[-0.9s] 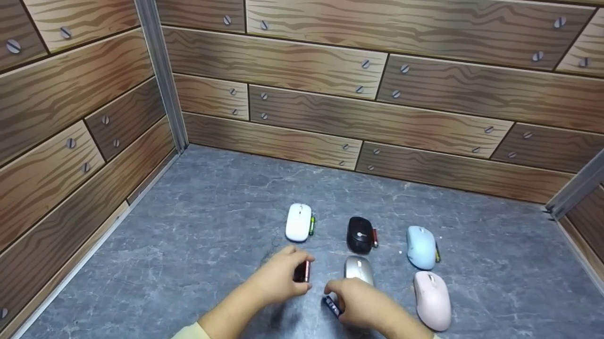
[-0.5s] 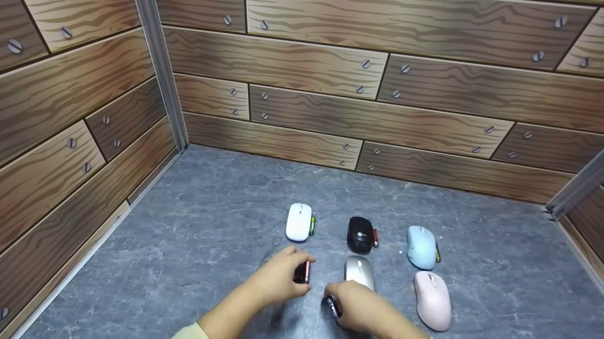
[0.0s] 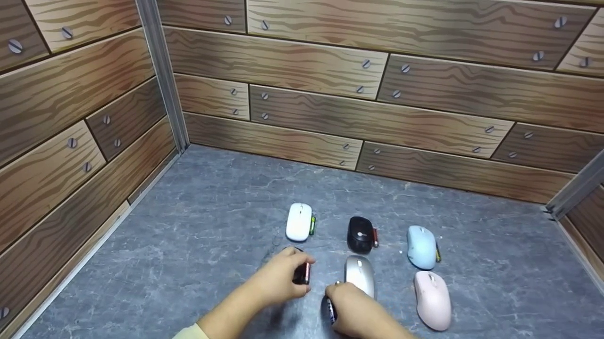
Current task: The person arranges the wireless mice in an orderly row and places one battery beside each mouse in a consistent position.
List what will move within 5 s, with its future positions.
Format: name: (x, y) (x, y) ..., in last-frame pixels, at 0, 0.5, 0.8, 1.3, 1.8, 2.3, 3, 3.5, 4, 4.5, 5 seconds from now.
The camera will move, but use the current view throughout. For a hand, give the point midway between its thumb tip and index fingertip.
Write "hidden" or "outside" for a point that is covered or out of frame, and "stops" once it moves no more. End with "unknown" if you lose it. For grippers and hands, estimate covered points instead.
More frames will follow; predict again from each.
blue battery: (330, 309) (329, 305) (340, 295) (367, 278) (383, 279) (380, 283) stops
left hand: (321, 277) (323, 278) (326, 277) (340, 271) (352, 272) (356, 276) (356, 279) (354, 278) (348, 278) (340, 281) (337, 283)
right hand: (342, 315) (341, 311) (349, 300) (372, 281) (387, 284) (385, 289) (384, 290) (383, 290) (383, 282) (361, 284) (353, 298)

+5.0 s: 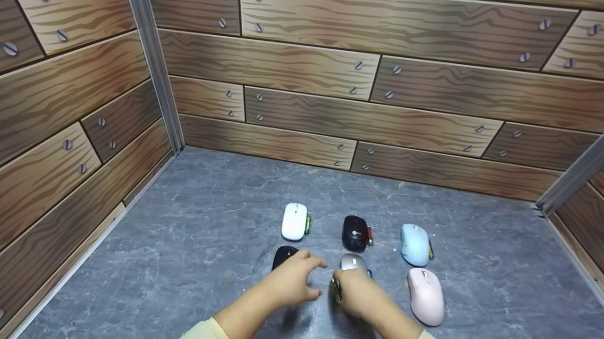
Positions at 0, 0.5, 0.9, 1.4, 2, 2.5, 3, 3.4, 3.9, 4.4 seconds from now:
black and gold battery: (337, 289) (333, 292) (326, 297) (329, 299) (367, 273) (410, 267) (445, 275) (450, 286) (446, 298) (445, 299)
left hand: (332, 281) (331, 282) (331, 283) (333, 283) (350, 272) (380, 264) (406, 271) (417, 283) stops
right hand: (348, 295) (343, 300) (339, 304) (341, 302) (373, 281) (414, 272) (445, 279) (452, 291) (447, 301) (446, 300)

